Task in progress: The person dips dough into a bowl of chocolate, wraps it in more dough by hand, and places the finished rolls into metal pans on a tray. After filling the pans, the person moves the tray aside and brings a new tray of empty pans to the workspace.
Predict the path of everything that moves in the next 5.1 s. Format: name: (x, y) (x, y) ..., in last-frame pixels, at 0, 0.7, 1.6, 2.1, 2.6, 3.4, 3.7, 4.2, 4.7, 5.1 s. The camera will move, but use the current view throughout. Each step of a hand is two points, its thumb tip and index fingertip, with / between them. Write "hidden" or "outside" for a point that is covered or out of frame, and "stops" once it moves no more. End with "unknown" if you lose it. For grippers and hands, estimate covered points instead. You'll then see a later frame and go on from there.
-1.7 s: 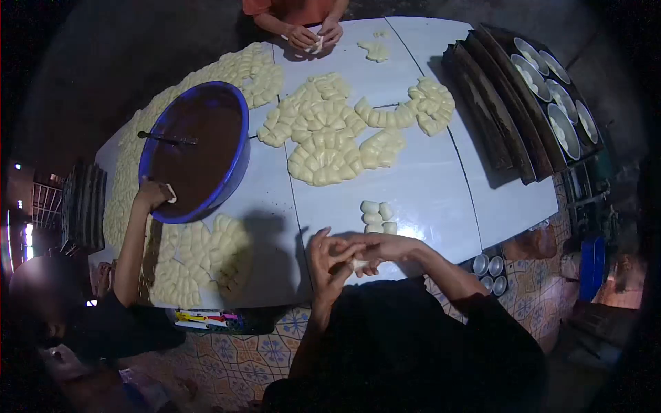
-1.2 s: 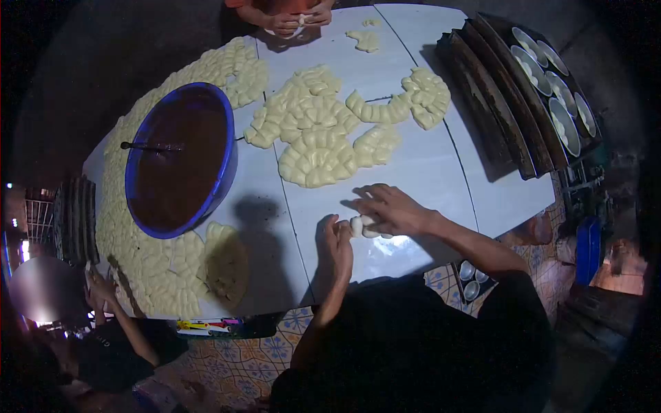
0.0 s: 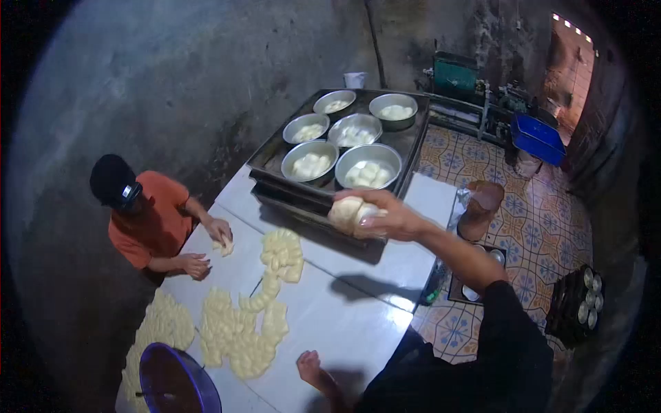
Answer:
cluster of filled dough rolls: (352, 214) (381, 307) hidden hidden hidden (360, 314) (360, 314) (351, 312) (390, 274) (365, 142)
dark tray with six round metal pans: (477, 277) (477, 277) hidden hidden (505, 282) (391, 120) (339, 138) (333, 137) stops
left hand: (311, 355)/(309, 353) (363, 306)/(355, 301) unknown
right hand: (362, 230)/(336, 202) (381, 322)/(371, 298) unknown

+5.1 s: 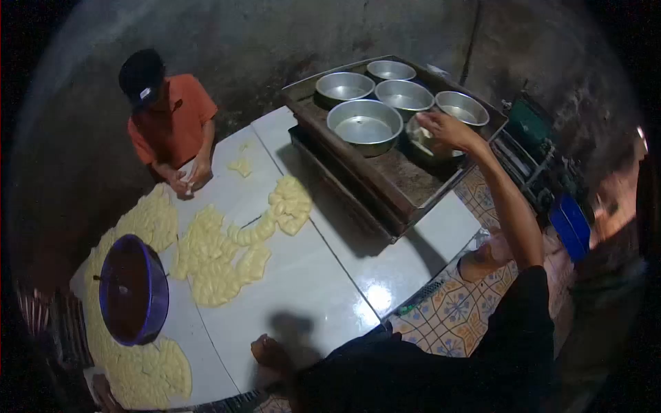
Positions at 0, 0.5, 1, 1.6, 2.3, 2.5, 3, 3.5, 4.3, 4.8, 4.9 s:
small dough roll: hidden hidden (305, 245) (248, 334) (210, 320) (137, 298) (159, 317) (252, 340) (255, 343) (259, 321) (259, 321)
left hand: (267, 339)/(267, 338) (259, 343)/(259, 336) (241, 346)/(241, 338) (239, 334)/(241, 320) (170, 354)/(195, 321) (121, 289)/(135, 292) (147, 314)/(160, 311) (257, 342)/(256, 337) (251, 345)/(233, 324) (231, 332)/(230, 327) (231, 331)/(230, 326)
right hand: (418, 119)/(423, 115) (271, 268)/(269, 265) (305, 239)/(307, 234) (248, 336)/(240, 326) (225, 339)/(219, 312) (224, 343)/(218, 310) (227, 325)/(228, 318) (257, 340)/(249, 336) (258, 344)/(250, 331) (261, 262)/(266, 256) (253, 264)/(259, 262)

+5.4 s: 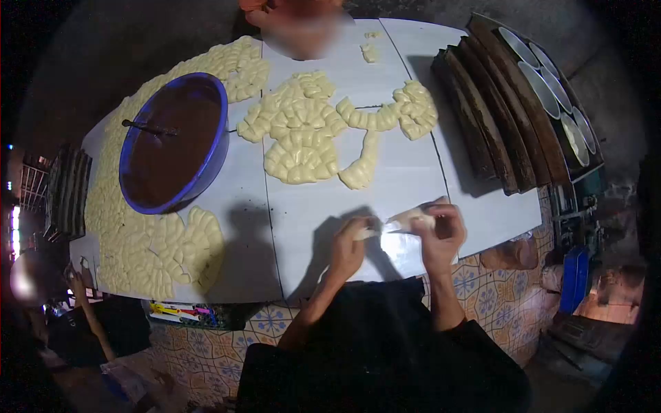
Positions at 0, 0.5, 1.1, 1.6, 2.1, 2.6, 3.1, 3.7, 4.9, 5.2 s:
small dough roll: (364, 233) (345, 234) (364, 223) (202, 152) (325, 214) (365, 253) (366, 221) (368, 213) stops
small dough roll: (418, 220) (439, 198) (439, 198) (439, 198) (439, 198) (439, 198) (439, 198) (438, 197) (202, 154) (297, 199)
left hand: (357, 230)/(367, 219) (329, 230)/(328, 209) (279, 238)/(351, 214) (185, 131)/(195, 157) (310, 219)/(318, 209) (359, 243)/(358, 242) (344, 234)/(334, 218) (341, 232)/(342, 227) (187, 125)/(202, 153) (250, 189)/(276, 186)
right hand: (412, 220)/(427, 214) (344, 236)/(342, 223) (359, 252)/(352, 198) (342, 218)/(332, 189) (335, 225)/(334, 210) (364, 249)/(361, 237) (376, 214)/(366, 201) (425, 205)/(425, 201) (324, 213)/(321, 181) (320, 204)/(309, 206)

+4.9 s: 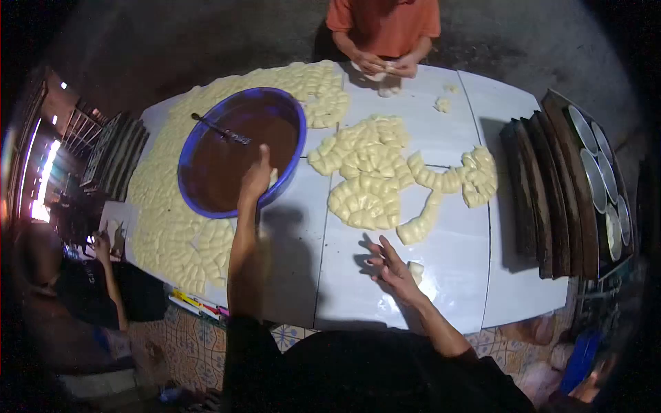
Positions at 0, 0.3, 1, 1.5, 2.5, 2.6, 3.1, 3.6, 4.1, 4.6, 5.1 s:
small dough roll: (273, 177) (356, 245) (387, 298) (419, 273) (413, 279) stops
small dough roll: hidden hidden hidden hidden hidden hidden (426, 298) (408, 307) (408, 295) (393, 291) (382, 300)
small dough roll: hidden hidden hidden hidden (426, 223) (415, 229) (372, 245) (327, 259) stops
small dough piece: hidden hidden hidden hidden (497, 238) (513, 240) (471, 244) stops
left hand: (264, 145)/(271, 174) (314, 225)/(339, 228) (388, 292)/(388, 291) (385, 293)/(366, 263) (426, 227)/(429, 222) (423, 220)/(426, 221) (307, 236)/(308, 226) (414, 315)/(414, 301) (404, 294)/(404, 270) (372, 288)/(394, 269) (374, 299)/(378, 295)
right hand: (380, 268)/(383, 235) (376, 256)/(364, 254) (393, 301)/(390, 294) (415, 270)/(411, 259) (494, 240)/(501, 233) (507, 251)/(516, 237) (419, 299)/(412, 289) (443, 292)/(447, 269) (406, 309)/(414, 289) (398, 307)/(400, 281) (364, 306)/(361, 285)

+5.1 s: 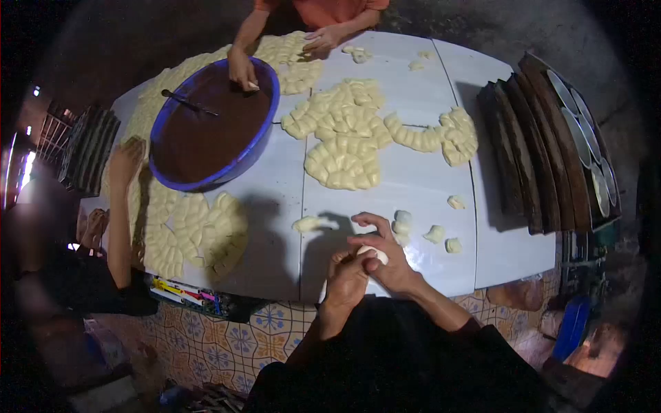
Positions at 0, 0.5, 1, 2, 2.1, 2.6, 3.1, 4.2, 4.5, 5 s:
small dough roll: (373, 255) (357, 238) (343, 224) (374, 239) hidden hidden hidden hidden hidden (391, 215)
small dough roll: (435, 234) (435, 234) (435, 234) (435, 234) (435, 234) (400, 243) (374, 245) (350, 216) (378, 246) (393, 267)
left hand: (364, 255)/(367, 250) (237, 105)/(238, 129) (300, 209)/(334, 209) (351, 254)/(344, 244) (344, 247)/(341, 240) (378, 254)/(374, 235) (324, 255)/(356, 243) (347, 220)/(343, 207) (372, 247)/(372, 243) (383, 260)/(380, 250)
right hand: (353, 263)/(348, 240) (352, 237)/(356, 193) (355, 226)/(349, 225) (379, 250)/(362, 217) (384, 246)/(365, 221) (404, 252)/(401, 238) (362, 258)/(354, 225) (360, 230)/(359, 217) (383, 237)/(378, 231) (389, 260)/(376, 248)

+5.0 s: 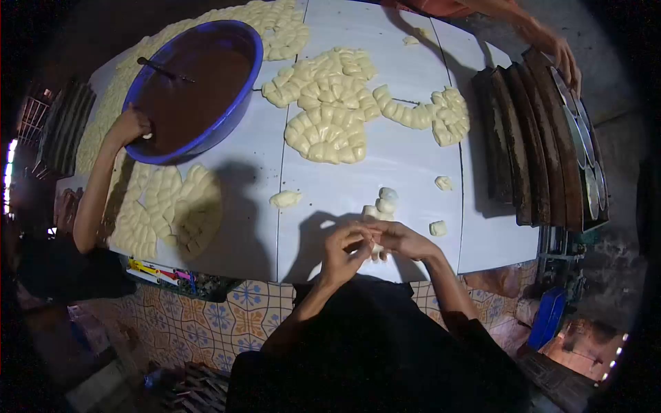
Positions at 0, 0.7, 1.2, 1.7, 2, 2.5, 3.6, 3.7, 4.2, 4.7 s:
small dough roll: (378, 249) hidden hidden hidden hidden hidden (371, 214) stops
small dough roll: (286, 198) (314, 201) (355, 219) (258, 106) (219, 113) (332, 190) (383, 240) (381, 245) (412, 216) hidden
left hand: (368, 242)/(365, 230) (314, 204)/(304, 184) (349, 225)/(345, 218) (208, 97)/(254, 92) (212, 73)/(220, 100) (331, 204)/(325, 183) (377, 240)/(374, 238) (378, 240)/(374, 238) (373, 218)/(371, 210) (378, 193)/(365, 184)
right hand: (374, 241)/(361, 227) (357, 212)/(350, 193) (366, 205)/(352, 194) (358, 194)/(343, 146) (341, 202)/(338, 164) (344, 210)/(342, 190) (383, 233)/(383, 224) (380, 238)/(380, 228) (407, 218)/(405, 208) (399, 221)/(411, 198)

